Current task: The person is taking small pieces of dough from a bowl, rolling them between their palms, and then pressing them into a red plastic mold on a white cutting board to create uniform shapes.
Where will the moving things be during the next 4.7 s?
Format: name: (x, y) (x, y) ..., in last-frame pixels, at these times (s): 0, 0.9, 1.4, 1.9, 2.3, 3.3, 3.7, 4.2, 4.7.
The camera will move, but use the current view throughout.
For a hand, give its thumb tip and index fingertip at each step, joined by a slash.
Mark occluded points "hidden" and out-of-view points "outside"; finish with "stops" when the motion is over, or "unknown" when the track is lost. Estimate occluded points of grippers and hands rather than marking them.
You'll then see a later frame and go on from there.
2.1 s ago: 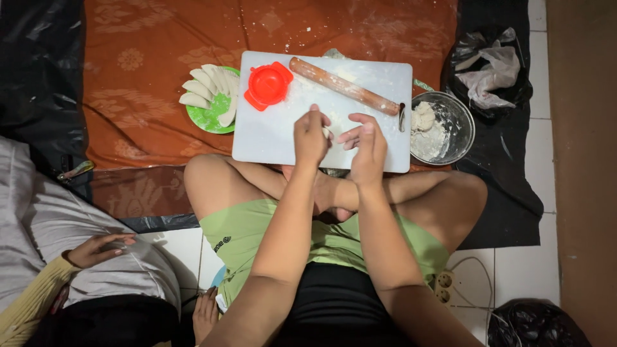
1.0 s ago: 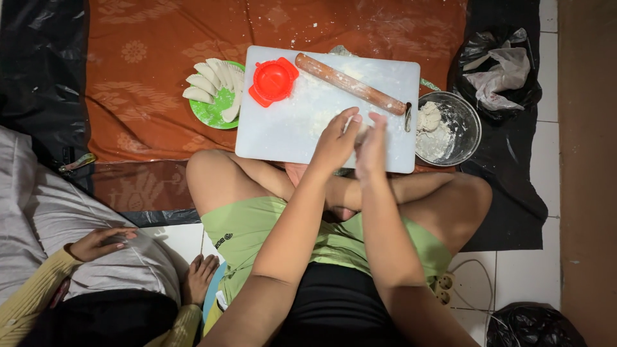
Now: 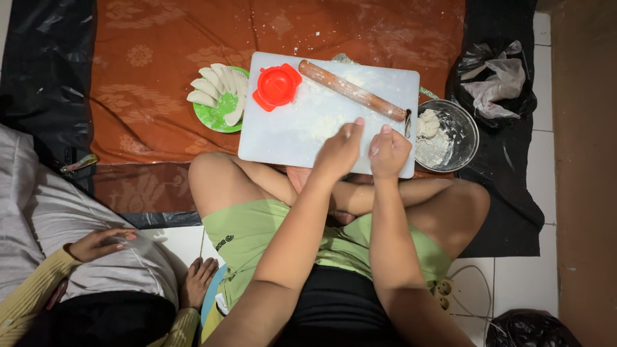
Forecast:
small white dough ball: (384, 147) (325, 135) (377, 146) (354, 135) (319, 128) (379, 152) (354, 129) (329, 139) (395, 140)
left hand: (362, 118)/(357, 127) (327, 109)/(326, 126) (375, 124)/(362, 116) (364, 129)/(361, 117) (299, 110)/(319, 119) (355, 117)/(349, 123) (358, 121)/(348, 113) (327, 109)/(334, 127) (361, 122)/(360, 128)
right hand: (386, 125)/(374, 150) (386, 146)/(348, 122) (390, 130)/(370, 136) (394, 126)/(369, 126) (376, 126)/(343, 114) (399, 121)/(381, 147) (379, 120)/(362, 112) (358, 144)/(348, 120) (382, 125)/(389, 130)

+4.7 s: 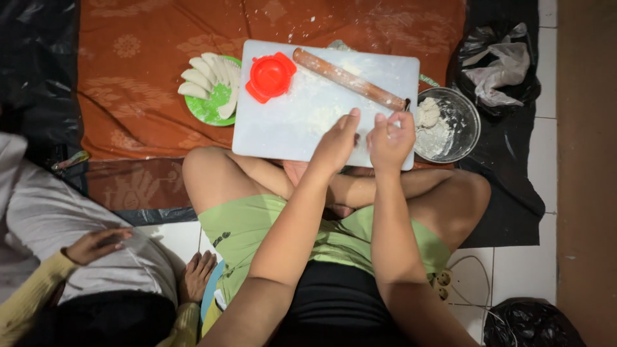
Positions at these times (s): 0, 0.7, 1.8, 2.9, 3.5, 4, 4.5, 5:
small white dough ball: (393, 129) (324, 123) (342, 120) (375, 145) (330, 120) (362, 142) (351, 117) (324, 130)
left hand: (359, 110)/(358, 117) (312, 97)/(331, 119) (355, 116)/(349, 109) (353, 107)/(359, 115) (342, 108)/(342, 120) (358, 105)/(356, 111) (351, 118)/(360, 111) (319, 102)/(329, 111)
right hand: (380, 113)/(388, 119) (377, 131)/(354, 114) (376, 121)/(365, 105) (388, 119)/(380, 134) (371, 127)/(372, 105) (372, 122)/(359, 136) (386, 121)/(365, 119) (368, 152)/(357, 110)

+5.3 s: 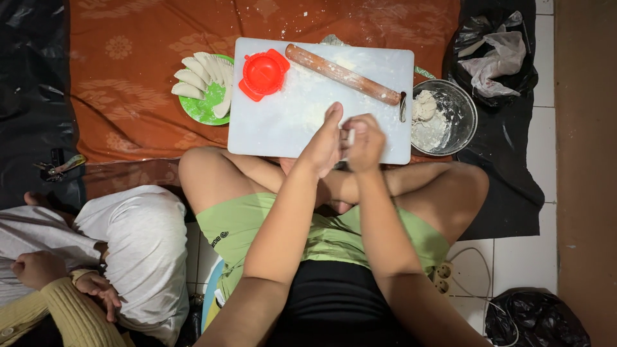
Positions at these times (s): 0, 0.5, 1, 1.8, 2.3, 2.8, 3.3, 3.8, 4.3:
small white dough ball: (350, 138) (356, 121) (311, 131) (363, 133) (325, 132) (388, 138) (310, 131) (344, 138) (378, 138)
left hand: (340, 107)/(335, 108) (360, 120)/(355, 104) (306, 104)/(317, 131) (351, 114)/(348, 105) (309, 107)/(327, 114) (357, 117)/(341, 115) (316, 110)/(320, 119) (329, 105)/(332, 113) (344, 113)/(346, 113)
right hand: (359, 124)/(342, 132) (390, 117)/(373, 99) (345, 151)/(332, 124) (394, 112)/(372, 113) (364, 133)/(343, 119) (379, 120)/(373, 146) (358, 132)/(346, 112) (349, 136)/(339, 132) (365, 124)/(377, 127)

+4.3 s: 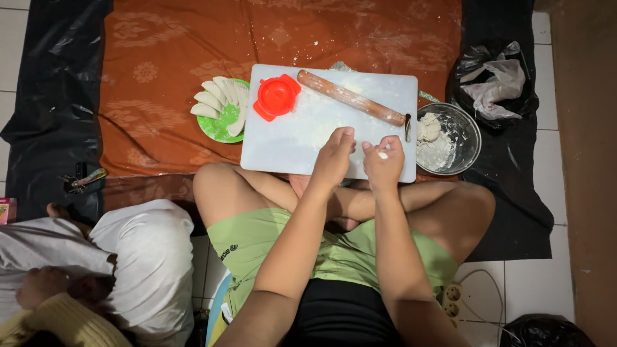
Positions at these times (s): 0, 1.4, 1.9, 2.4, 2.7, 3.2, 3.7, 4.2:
small white dough ball: (383, 155) (361, 161) (342, 142) (330, 153) (367, 156) (356, 148) (334, 152) (375, 165)
left hand: (351, 130)/(353, 131) (358, 138)/(338, 133) (345, 136)/(347, 129) (327, 125)/(334, 133) (356, 129)/(344, 129) (354, 137)/(356, 133) (318, 125)/(334, 140) (353, 130)/(350, 132)
right hand: (371, 142)/(383, 145) (370, 143)/(354, 158) (380, 137)/(355, 132) (360, 153)/(342, 133) (376, 140)/(365, 149) (380, 136)/(365, 133) (375, 146)/(356, 134) (397, 138)/(375, 164)

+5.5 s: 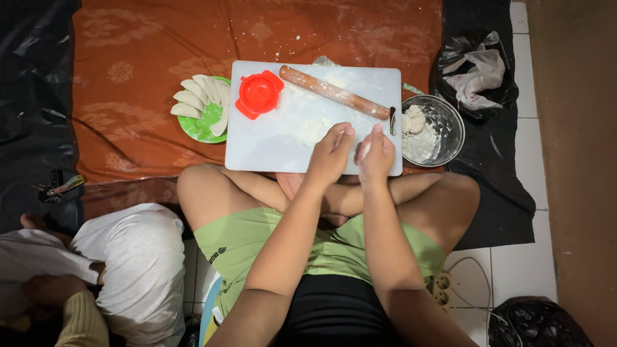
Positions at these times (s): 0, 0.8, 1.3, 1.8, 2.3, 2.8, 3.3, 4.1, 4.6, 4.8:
small white dough ball: (365, 150) (325, 146) (371, 156) (291, 139) (352, 154) (337, 142) (318, 152) (345, 146) (314, 152) (334, 152)
left hand: (341, 124)/(338, 128) (314, 120)/(327, 136) (354, 136)/(350, 133) (301, 119)/(304, 138) (341, 128)/(339, 131) (340, 130)/(342, 128) (307, 121)/(323, 150) (346, 132)/(347, 123) (309, 125)/(317, 152) (319, 123)/(331, 134)
right hand: (374, 131)/(369, 152) (346, 143)/(332, 131) (389, 130)/(372, 147) (346, 140)/(327, 134) (362, 139)/(350, 147) (361, 131)/(349, 125) (342, 145)/(332, 129) (371, 132)/(358, 125) (349, 147)/(337, 131) (341, 152)/(336, 131)

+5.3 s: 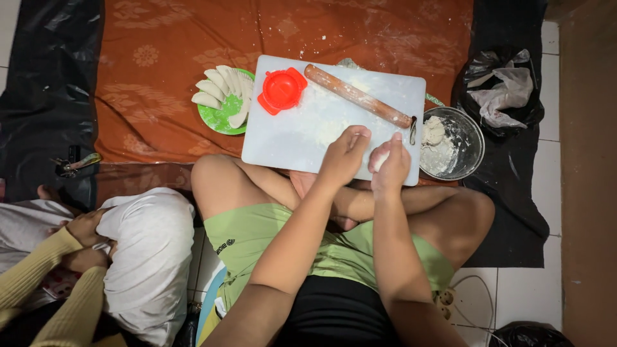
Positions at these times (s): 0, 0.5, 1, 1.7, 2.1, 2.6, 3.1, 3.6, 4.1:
small white dough ball: (381, 161) (325, 142) (386, 158) (308, 141) (344, 150) (382, 166) (335, 145) (359, 165) (373, 160)
left hand: (368, 134)/(367, 131) (324, 121)/(328, 130) (363, 126)/(365, 125) (316, 124)/(321, 132) (341, 123)/(344, 132) (365, 134)/(361, 132) (328, 123)/(342, 141) (347, 126)/(352, 137) (349, 133)/(350, 129)
right hand: (398, 134)/(384, 150) (378, 145)/(356, 133) (381, 139)/(372, 153) (364, 149)/(348, 127) (369, 149)/(347, 135) (410, 139)/(393, 145) (391, 141)/(371, 134) (374, 147)/(357, 151) (396, 136)/(378, 139)

